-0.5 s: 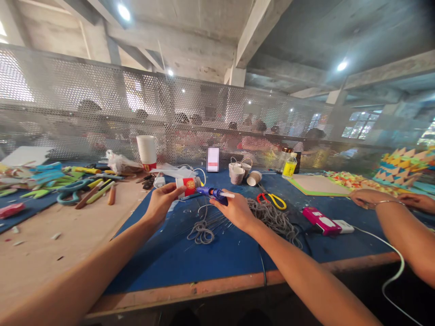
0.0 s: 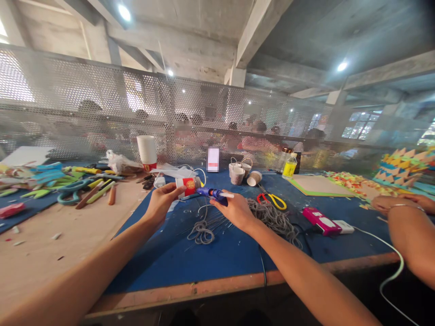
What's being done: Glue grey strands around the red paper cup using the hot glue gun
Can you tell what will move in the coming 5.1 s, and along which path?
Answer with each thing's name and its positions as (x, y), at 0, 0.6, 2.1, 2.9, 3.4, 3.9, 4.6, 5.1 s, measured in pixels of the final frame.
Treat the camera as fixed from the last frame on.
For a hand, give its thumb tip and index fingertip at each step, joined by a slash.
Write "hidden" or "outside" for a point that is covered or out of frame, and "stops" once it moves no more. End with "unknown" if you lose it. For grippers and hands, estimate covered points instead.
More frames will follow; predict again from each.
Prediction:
red and white paper cup: (188, 187) (188, 186) (193, 191) (194, 188) (197, 192) (199, 196) (203, 204) (204, 206)
blue hot glue gun: (215, 194) (215, 195) (226, 185) hidden hidden hidden (227, 199) (227, 199)
grey yarn strand: (203, 209) (203, 209) (204, 210) (204, 210) (205, 209) (206, 210) (210, 214) (211, 214)
left hand: (188, 186)/(187, 186) (188, 186)/(187, 186) (189, 189)/(190, 189) (192, 189)/(193, 187) (196, 195)/(198, 190) (199, 197)/(200, 194) (203, 204)/(205, 201) (204, 206)/(206, 202)
right hand: (211, 201)/(216, 198) (211, 202)/(216, 198) (229, 193)/(232, 185) (212, 202)/(211, 197) (209, 201)/(211, 200) (214, 200)/(213, 199) stops

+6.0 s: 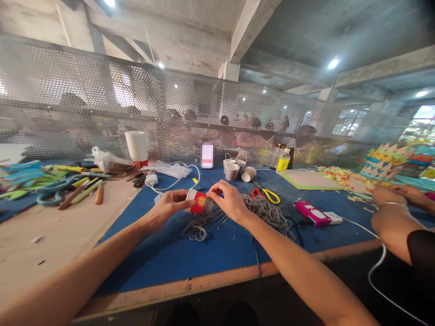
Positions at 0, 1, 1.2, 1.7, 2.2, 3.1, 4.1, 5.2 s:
left hand: (198, 202)/(200, 200) (198, 203)/(200, 201) (198, 203)/(199, 201) (198, 203)/(200, 202) (198, 203)/(200, 201) (199, 204)/(201, 201) (192, 195)/(194, 195) (186, 188)/(195, 186)
right hand: (207, 193)/(210, 195) (207, 194)/(210, 196) (207, 194)/(210, 196) (208, 194)/(210, 196) (208, 194)/(211, 196) (208, 194)/(211, 197) (210, 188)/(209, 186) (207, 194)/(209, 188)

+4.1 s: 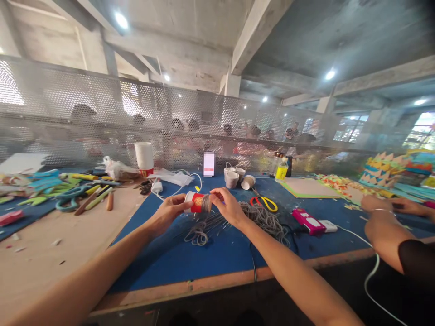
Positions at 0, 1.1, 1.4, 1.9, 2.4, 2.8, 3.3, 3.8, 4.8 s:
red and white paper cup: (197, 203) (194, 203) (194, 202) (188, 195) stops
blue hot glue gun: hidden hidden hidden (215, 199) (217, 196) (224, 183) (216, 190) (212, 195) (212, 195)
left hand: (194, 203)/(196, 203) (189, 196)/(197, 195) (190, 196)/(195, 196) (185, 194)/(186, 195) (187, 194)/(186, 196) (186, 194)/(187, 194) (188, 195)/(188, 195) (186, 193)/(187, 193) (186, 193)/(188, 191)
right hand: (211, 197)/(210, 194) (208, 202)/(209, 196) (211, 201)/(210, 197) (221, 196)/(217, 195) (223, 202)/(222, 196) (221, 189)/(223, 184) (210, 197)/(211, 197) (205, 202)/(211, 203) (206, 203)/(211, 202)

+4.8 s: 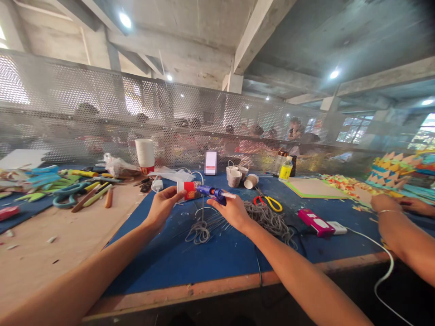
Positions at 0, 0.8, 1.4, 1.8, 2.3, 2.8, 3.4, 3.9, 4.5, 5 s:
blue hot glue gun: (214, 193) (214, 193) (214, 193) (213, 194) (213, 194) (213, 195) (213, 195) (213, 196) (218, 189) (225, 187)
right hand: (208, 201)/(214, 200) (208, 201)/(213, 201) (208, 202)/(212, 199) (207, 202)/(212, 199) (207, 202)/(212, 199) (207, 203)/(211, 199) (207, 203)/(212, 200) (207, 204)/(212, 201) (210, 198)/(213, 205) (229, 197)/(230, 187)

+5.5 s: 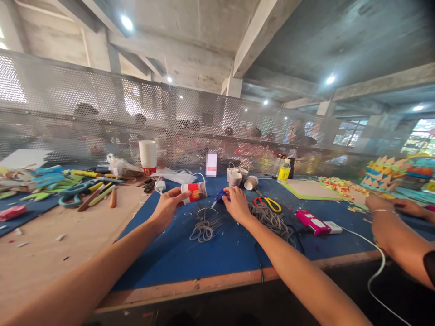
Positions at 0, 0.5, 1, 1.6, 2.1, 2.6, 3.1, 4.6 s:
red and white paper cup: (194, 192) (197, 193) (204, 203) (205, 206) (205, 206) (205, 207) stops
grey yarn strand: (204, 212) (204, 210) (211, 213) (211, 215) (211, 215) (211, 216) stops
left hand: (193, 192)/(193, 191) (195, 194)/(196, 192) (202, 203)/(204, 201) (203, 206)/(204, 205) stops
right hand: (223, 198)/(223, 192) (209, 202)/(210, 203) (214, 195)/(214, 199) (214, 195)/(215, 199) (215, 196)/(215, 199) (215, 196)/(215, 201) stops

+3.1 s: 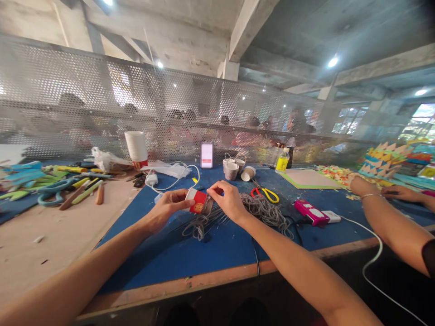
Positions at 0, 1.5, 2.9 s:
red and white paper cup: (198, 201) (198, 204) (192, 194)
left hand: (196, 202)/(199, 200) (196, 203)/(199, 201) (188, 190)/(190, 192)
right hand: (209, 190)/(210, 194) (208, 192)/(209, 197) (202, 200)/(206, 186)

